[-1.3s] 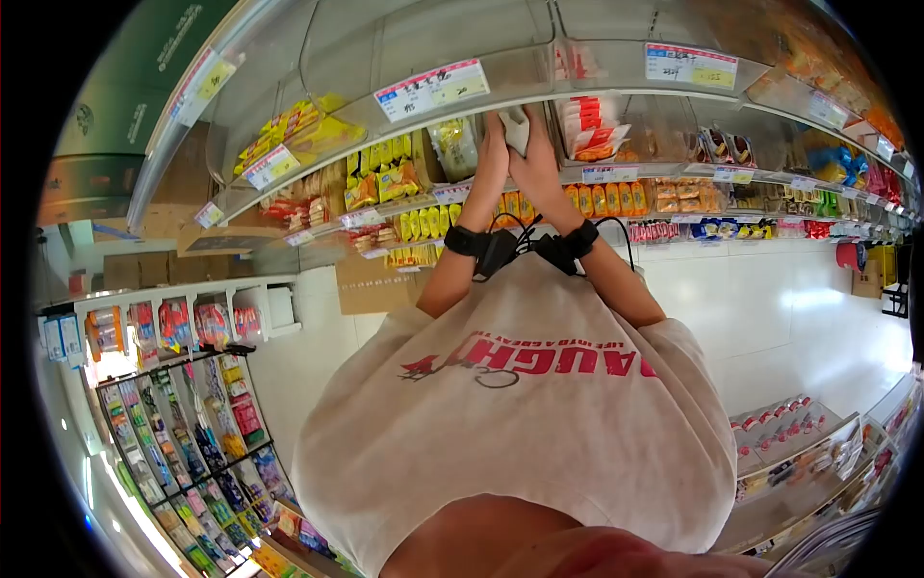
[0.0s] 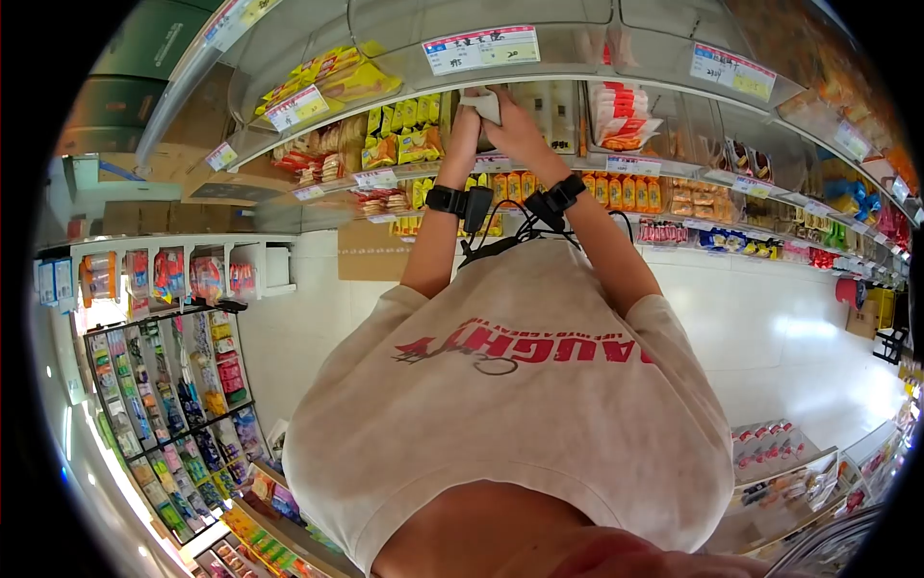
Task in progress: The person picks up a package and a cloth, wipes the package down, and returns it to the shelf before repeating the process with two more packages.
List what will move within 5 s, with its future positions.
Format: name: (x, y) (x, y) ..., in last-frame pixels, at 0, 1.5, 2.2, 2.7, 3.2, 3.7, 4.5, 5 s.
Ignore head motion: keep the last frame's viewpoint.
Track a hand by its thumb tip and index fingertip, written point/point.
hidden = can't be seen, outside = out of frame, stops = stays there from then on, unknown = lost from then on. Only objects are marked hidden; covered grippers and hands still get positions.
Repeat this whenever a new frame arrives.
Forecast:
grey-white wiping cloth: (485, 105) (484, 103) (497, 123) (407, 162) (505, 168) (562, 166) (645, 169) (674, 187)
clear snack pouch with yellow label: (474, 113) (471, 128) (443, 166) (389, 202) (436, 203) (553, 194) (659, 240) (650, 229)
left hand: (468, 96)/(483, 93) (450, 92)/(474, 92) (421, 160)/(447, 146) (407, 199)/(413, 175) (427, 199)/(426, 191) (495, 177)/(538, 163) (650, 242)/(636, 207) (628, 233)/(621, 231)
right hand: (484, 114)/(490, 85) (481, 112)/(480, 92) (486, 133)/(488, 102) (399, 169)/(398, 136) (471, 178)/(476, 160) (524, 229)/(529, 167) (653, 162)/(628, 150) (667, 181)/(660, 169)

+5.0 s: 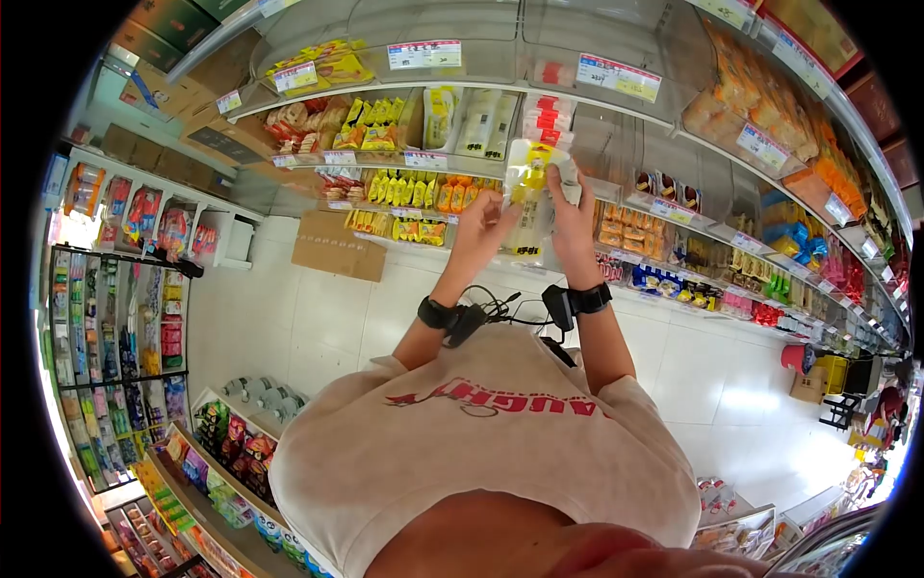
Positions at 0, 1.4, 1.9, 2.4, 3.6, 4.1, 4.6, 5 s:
grey-white wiping cloth: (567, 179) (451, 167) (452, 147) (465, 147) (449, 105) (463, 117) (363, 165) (414, 153)
clear snack pouch with yellow label: (530, 199) (415, 157) (446, 134) (470, 120) hidden hidden hidden hidden
clear snack pouch with yellow label: (440, 117) (440, 117) (440, 117) (440, 117) (433, 125) (415, 141) (389, 141) (400, 176)
left hand: (517, 209)/(512, 208) (387, 164)/(395, 152) (436, 142)/(452, 143) (467, 103)/(462, 89) (414, 105)/(435, 117) (379, 136)/(396, 129) (339, 150)/(366, 139) (361, 164)/(376, 164)
right hand: (557, 169)/(560, 166) (421, 166)/(429, 162) (438, 152)/(447, 128) (453, 152)/(462, 128) (432, 109)/(440, 111) (434, 112)/(434, 115) (350, 165)/(346, 144) (424, 139)/(412, 145)

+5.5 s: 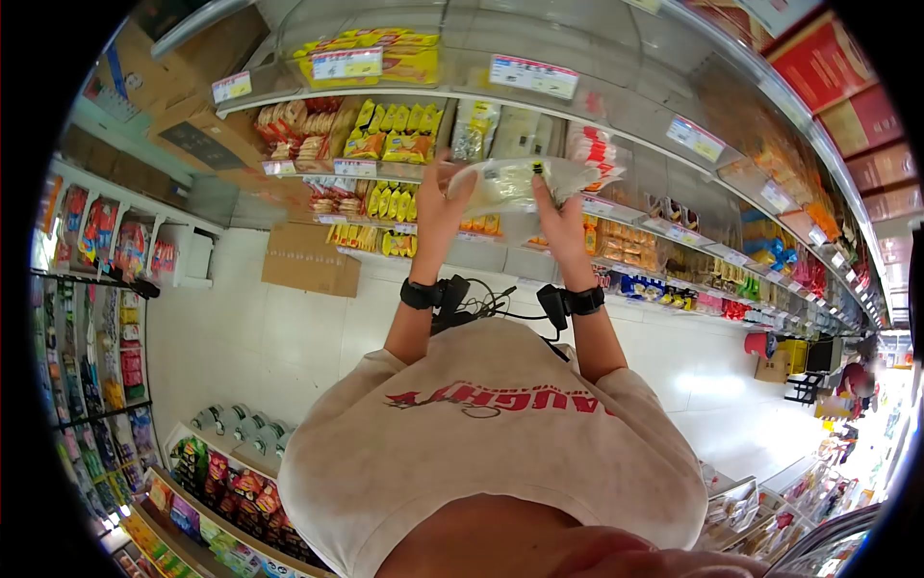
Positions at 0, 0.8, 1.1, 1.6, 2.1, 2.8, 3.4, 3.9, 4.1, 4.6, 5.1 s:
grey-white wiping cloth: (572, 176) (611, 213) (640, 238) (677, 222) (637, 223) (509, 208) (477, 214) (499, 194) (519, 176) (512, 151) (488, 131)
clear snack pouch with yellow label: (508, 184) (585, 213) (621, 204) (638, 253) (600, 220) (464, 189) (439, 188) (493, 165) (526, 142) (527, 134) (527, 134)
left hand: (471, 174)/(456, 156) (547, 192)/(569, 186) (590, 207)/(597, 192) (635, 271)/(632, 249) (602, 233)/(584, 206) (461, 183)/(470, 183) (415, 170)/(434, 164) (494, 130)/(513, 145) (528, 119)/(528, 127) (487, 127)/(469, 116) (483, 136)/(464, 116)
right hand: (534, 184)/(538, 169) (591, 217)/(589, 185) (609, 247)/(606, 211) (673, 225)/(665, 202) (621, 217)/(615, 203) (488, 203)/(493, 185) (466, 199)/(472, 188) (501, 205)/(503, 164) (518, 186)/(528, 148) (507, 160)/(508, 146) (487, 143)/(487, 121)

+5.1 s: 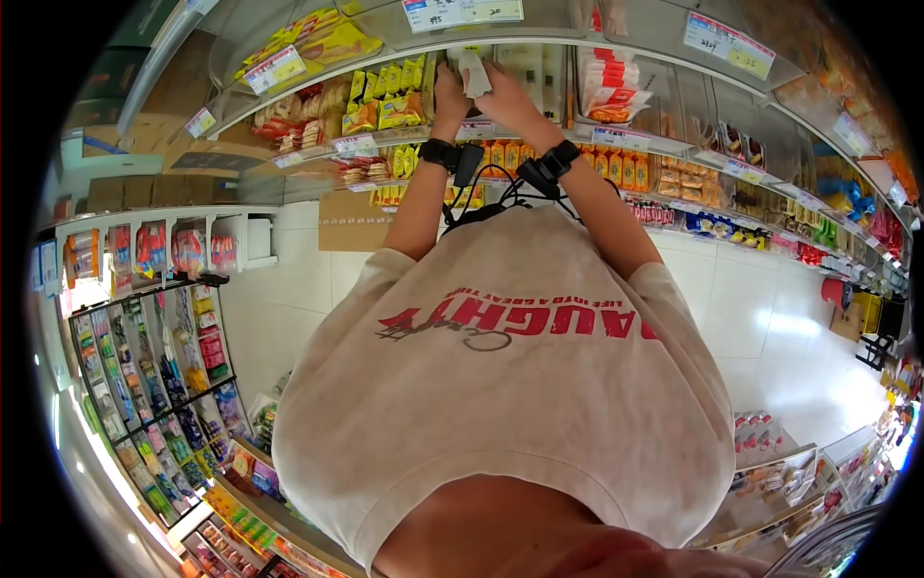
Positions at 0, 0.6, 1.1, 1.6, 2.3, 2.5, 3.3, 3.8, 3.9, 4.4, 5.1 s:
grey-white wiping cloth: (474, 75) (476, 78) (519, 65) (470, 109) (407, 147) (390, 213) (539, 227) (555, 171) (552, 203) (572, 200) (718, 130)
clear snack pouch with yellow label: (462, 75) (465, 73) (465, 82) (434, 115) (419, 170) (401, 173) (491, 149) (507, 135) (505, 148) (474, 102) (463, 76)
left hand: (483, 78)/(456, 60) (480, 76)/(450, 60) (452, 71)/(455, 77) (404, 102)/(410, 106) (357, 171)/(403, 145) (342, 178)/(385, 152) (467, 141)/(464, 130) (503, 138)/(516, 157) (504, 135)/(513, 155) (474, 123)/(470, 113) (361, 203)/(374, 196)
right hand: (475, 89)/(471, 64) (474, 90)/(471, 67) (496, 60)/(504, 59) (445, 115)/(458, 104) (401, 162)/(399, 111) (382, 211)/(364, 173) (512, 171)/(514, 156) (526, 177)/(535, 144) (533, 183)/(536, 169) (572, 177)/(575, 162) (692, 125)/(722, 109)

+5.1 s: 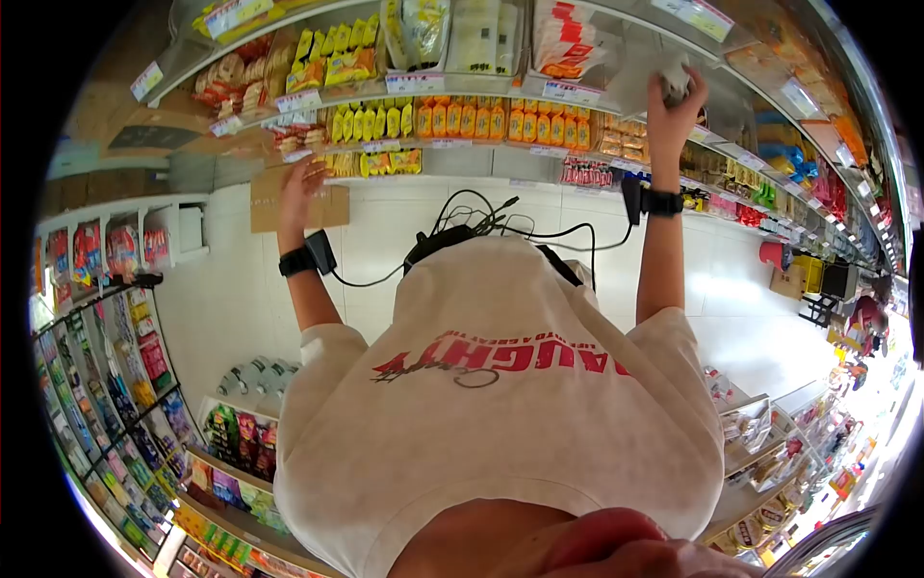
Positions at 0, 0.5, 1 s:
left hand: (304, 161)/(316, 154) (415, 291)/(427, 294) (390, 280)/(411, 291)
right hand: (648, 77)/(676, 67) (530, 156)/(522, 159) (467, 186)/(470, 201)

